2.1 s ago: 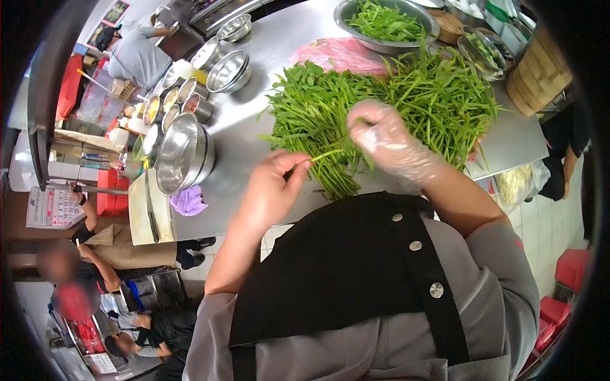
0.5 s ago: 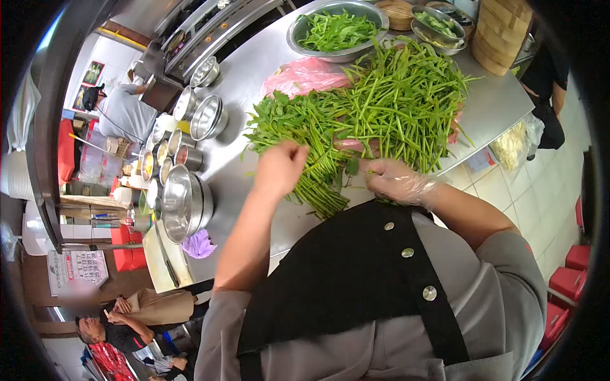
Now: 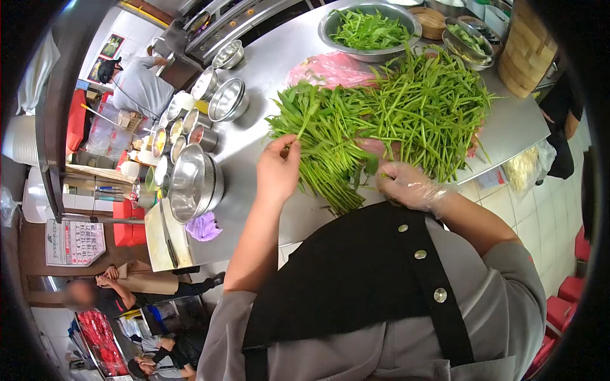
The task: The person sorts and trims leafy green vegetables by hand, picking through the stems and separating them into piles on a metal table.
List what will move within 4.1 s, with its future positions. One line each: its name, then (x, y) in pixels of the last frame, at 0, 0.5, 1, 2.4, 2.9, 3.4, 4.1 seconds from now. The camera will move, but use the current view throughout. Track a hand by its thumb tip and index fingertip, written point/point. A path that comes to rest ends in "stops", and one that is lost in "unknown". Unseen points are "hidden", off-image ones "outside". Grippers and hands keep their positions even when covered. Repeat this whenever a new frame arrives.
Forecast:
leafy green stalk: (307, 119) (316, 134) (340, 139) (341, 160) (330, 140) hidden hidden
leafy green stalk: hidden hidden hidden hidden hidden (295, 146) (335, 141)
handful of green leaves: (370, 166) (395, 162) (407, 117) hidden (392, 147) (407, 193) (399, 194)
left hand: (296, 144)/(294, 140) (292, 155)/(289, 152) (299, 159)/(297, 152) (320, 165)/(317, 157) (312, 154)/(308, 149) (286, 158)/(282, 154) (334, 159)/(334, 161)
right hand: (379, 184)/(385, 190) (384, 169)/(389, 173) (402, 119)/(401, 112) (365, 168)/(365, 162) (386, 111)/(387, 119) (387, 167)/(392, 176) (368, 177)/(371, 173)

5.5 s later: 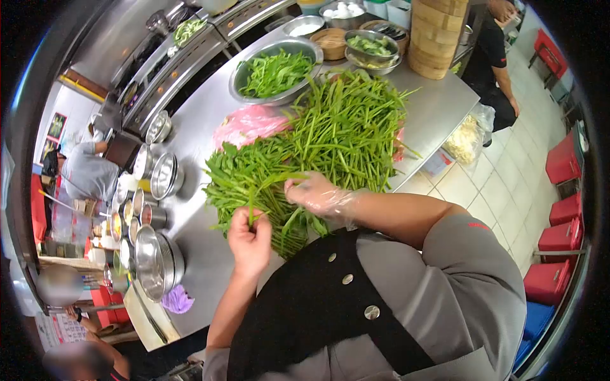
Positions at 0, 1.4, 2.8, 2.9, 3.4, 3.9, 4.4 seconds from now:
handful of green leaves: (310, 219) (243, 63) hidden hidden hidden hidden hidden
left hand: (264, 214)/(262, 219) (211, 259)/(200, 256) (219, 259)/(209, 253) (218, 260)/(210, 254) (219, 261)/(211, 255) (220, 255)/(215, 250) (237, 221)/(237, 222)
right hand: (287, 194)/(285, 196) (244, 71)/(236, 49) (273, 211)/(286, 205) (269, 202)/(282, 199) (243, 201)/(252, 200) (282, 233)/(288, 226) (310, 232)/(314, 227)

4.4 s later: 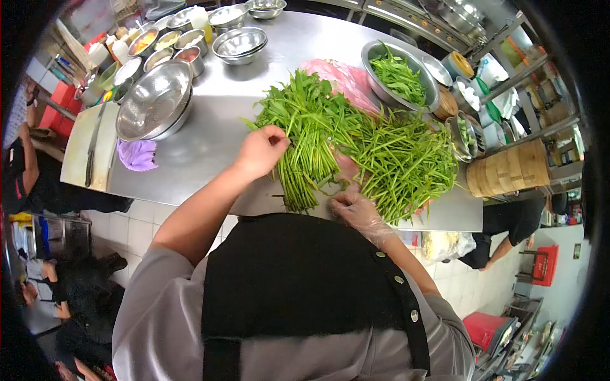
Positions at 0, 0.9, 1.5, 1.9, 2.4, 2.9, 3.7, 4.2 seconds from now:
leafy green stalk: (297, 136) (310, 165) hidden hidden hidden hidden hidden hidden
leafy green stalk: hidden hidden hidden (329, 124) (297, 141) (294, 148) stops
left hand: (286, 141)/(282, 141) (290, 166)/(291, 163) (358, 119)/(361, 113) (301, 114)/(299, 115) (267, 130)/(265, 128) (211, 259)/(213, 258) (251, 231)/(252, 229) (240, 262)/(239, 260)
right hand: (333, 203)/(333, 201) (330, 172)/(326, 167) (346, 198)/(348, 203) (342, 203)/(343, 206) (341, 194)/(342, 199) (346, 193)/(347, 198) stops

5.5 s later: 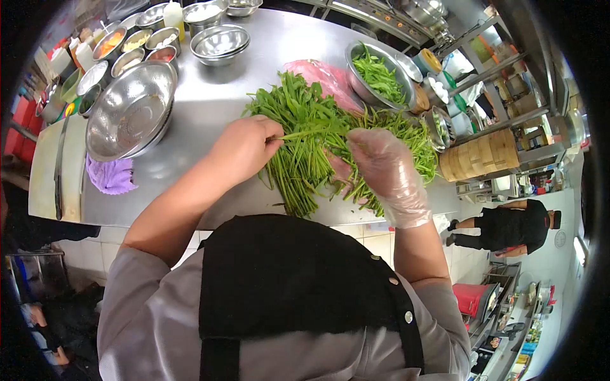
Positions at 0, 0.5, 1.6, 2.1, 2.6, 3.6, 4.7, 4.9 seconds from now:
leafy green stalk: (307, 133) (295, 161) hidden hidden hidden hidden hidden hidden
leafy green stalk: hidden hidden (300, 111) (320, 128) (348, 121) hidden hidden hidden
handful of green leaves: hidden hidden (366, 167) (422, 145) (416, 184) (384, 79) hidden hidden
left hand: (278, 143)/(277, 136) (275, 164)/(275, 156) (278, 117)/(274, 111) (296, 132)/(293, 128) (330, 128)/(327, 120) (258, 169)/(256, 167) (273, 157)/(271, 157) (271, 150)/(273, 153)
right hand: (353, 146)/(355, 139) (315, 169)/(316, 163) (373, 159)/(369, 160) (434, 141)/(422, 140) (428, 177)/(419, 174) (385, 85)/(392, 75) (336, 188)/(334, 186) (338, 187)/(337, 184)

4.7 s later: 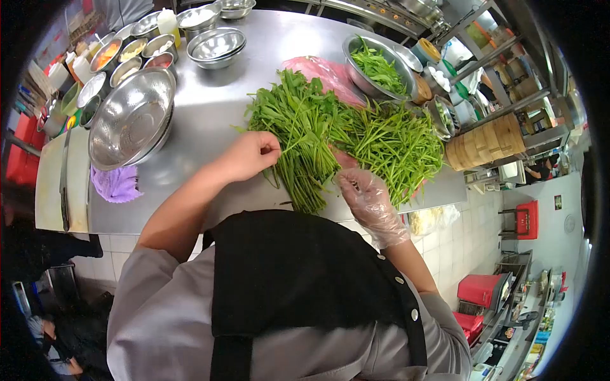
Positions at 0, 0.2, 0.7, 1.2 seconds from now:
leafy green stalk: (297, 144) (297, 140) (316, 163) (347, 156)
left hand: (276, 156)/(275, 156) (274, 148)/(276, 151) (290, 167)/(290, 166) (312, 154)/(315, 152)
right hand: (342, 182)/(341, 181) (345, 181)/(343, 178) (338, 168)/(338, 159) (355, 170)/(356, 170)

